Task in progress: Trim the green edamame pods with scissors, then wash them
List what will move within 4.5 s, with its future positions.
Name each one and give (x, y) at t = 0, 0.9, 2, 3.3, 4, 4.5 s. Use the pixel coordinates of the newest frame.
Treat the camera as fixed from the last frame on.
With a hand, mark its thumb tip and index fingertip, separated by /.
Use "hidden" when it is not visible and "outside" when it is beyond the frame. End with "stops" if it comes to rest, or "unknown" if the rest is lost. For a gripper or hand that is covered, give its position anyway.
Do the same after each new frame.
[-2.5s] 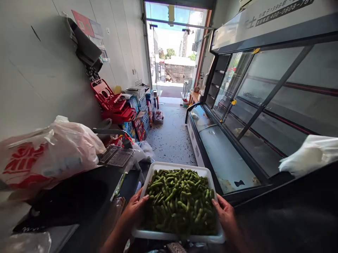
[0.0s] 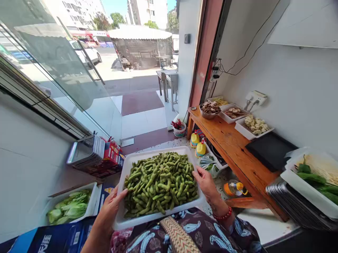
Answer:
white plastic tray of green edamame pods: (160, 185) (130, 100) (136, 76) (158, 68) (165, 71) (164, 70)
right hand: (191, 172)/(187, 169) (143, 94)/(143, 96) (144, 75)/(144, 77) (162, 70)/(162, 71) (167, 73)/(169, 75) (166, 73)/(168, 74)

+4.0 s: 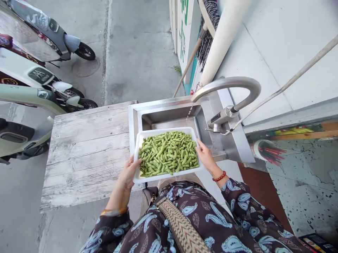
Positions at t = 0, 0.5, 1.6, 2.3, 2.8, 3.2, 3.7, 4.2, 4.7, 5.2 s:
white plastic tray of green edamame pods: (167, 153) (154, 158) (124, 161) (123, 160) (125, 160) (127, 160) (173, 132) (176, 136) stops
single green edamame pod: hidden hidden (170, 122) (175, 127) (149, 139) hidden hidden hidden hidden hidden
left hand: (145, 161)/(142, 151) (133, 169)/(128, 160) (104, 175)/(92, 167) (127, 158)/(120, 146) (118, 160)/(112, 151) unknown
right hand: (196, 148)/(196, 140) (185, 153)/(184, 141) (163, 152)/(160, 147) (174, 128)/(173, 125) (148, 138)/(146, 134) (158, 142)/(156, 138) (190, 123)/(191, 122) (191, 132)/(188, 131) (197, 135)/(195, 133) (205, 132)/(199, 132)

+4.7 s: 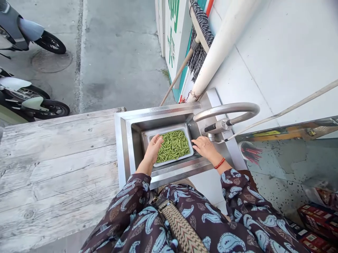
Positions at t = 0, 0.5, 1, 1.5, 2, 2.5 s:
left hand: (162, 137)/(160, 135) (165, 140)/(164, 137) (164, 140)/(162, 137) (161, 142)/(160, 139) (163, 143)/(161, 140) (163, 145)/(161, 141)
right hand: (194, 146)/(192, 143) (201, 142)/(196, 141) (205, 141)/(198, 140) (210, 141)/(202, 140) (209, 141)/(201, 137) (199, 142)/(194, 142)

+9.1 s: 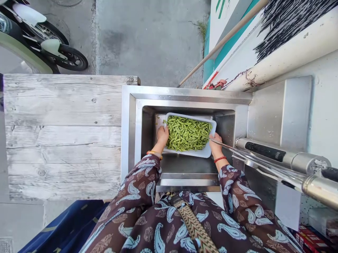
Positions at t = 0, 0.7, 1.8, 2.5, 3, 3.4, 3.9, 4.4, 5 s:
left hand: (167, 126)/(167, 127) (189, 145)/(192, 132) (182, 147)/(184, 133) (169, 142)/(167, 136) (169, 141)/(166, 134) (168, 140)/(168, 136) (167, 139)/(165, 132) (168, 139)/(164, 132) (181, 143)/(175, 129)
right hand: (211, 134)/(212, 132) (198, 145)/(198, 134) (193, 139)/(189, 131) (176, 151)/(169, 141) (173, 134)/(173, 122) (182, 148)/(177, 139) (187, 140)/(185, 131) (195, 137)/(195, 127) (196, 135)/(200, 125)

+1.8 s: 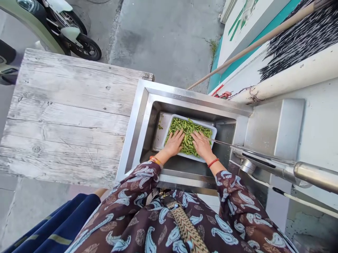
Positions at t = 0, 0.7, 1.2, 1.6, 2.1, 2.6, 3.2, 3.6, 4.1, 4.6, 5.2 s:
left hand: (181, 147)/(185, 134) (169, 141)/(168, 135) (169, 139)/(167, 133) (169, 138)/(169, 135) (168, 137)/(167, 131) (169, 137)/(166, 130) (181, 142)/(178, 129) (184, 136)/(182, 124) (185, 142)/(188, 133) (185, 140)/(188, 131) (179, 134)/(178, 125)
right hand: (194, 140)/(191, 133) (175, 150)/(170, 139) (175, 133)/(176, 121) (181, 148)/(177, 138) (188, 140)/(187, 131) (196, 138)/(197, 130) (197, 137)/(201, 129) (199, 135)/(198, 130) (198, 142)/(195, 135) (193, 141)/(191, 133) (204, 140)/(203, 133)

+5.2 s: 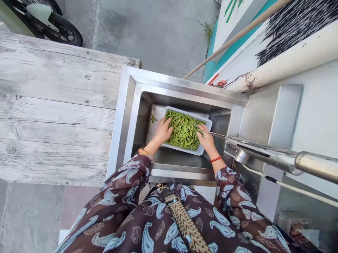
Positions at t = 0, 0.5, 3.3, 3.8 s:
white plastic tray of green edamame pods: (185, 131) (181, 131) (180, 136) (182, 134)
left hand: (172, 128)/(171, 119) (159, 132)/(159, 128) (155, 126)/(155, 131) (158, 126)/(160, 128)
right hand: (198, 133)/(197, 126) (201, 124)/(202, 117) unknown

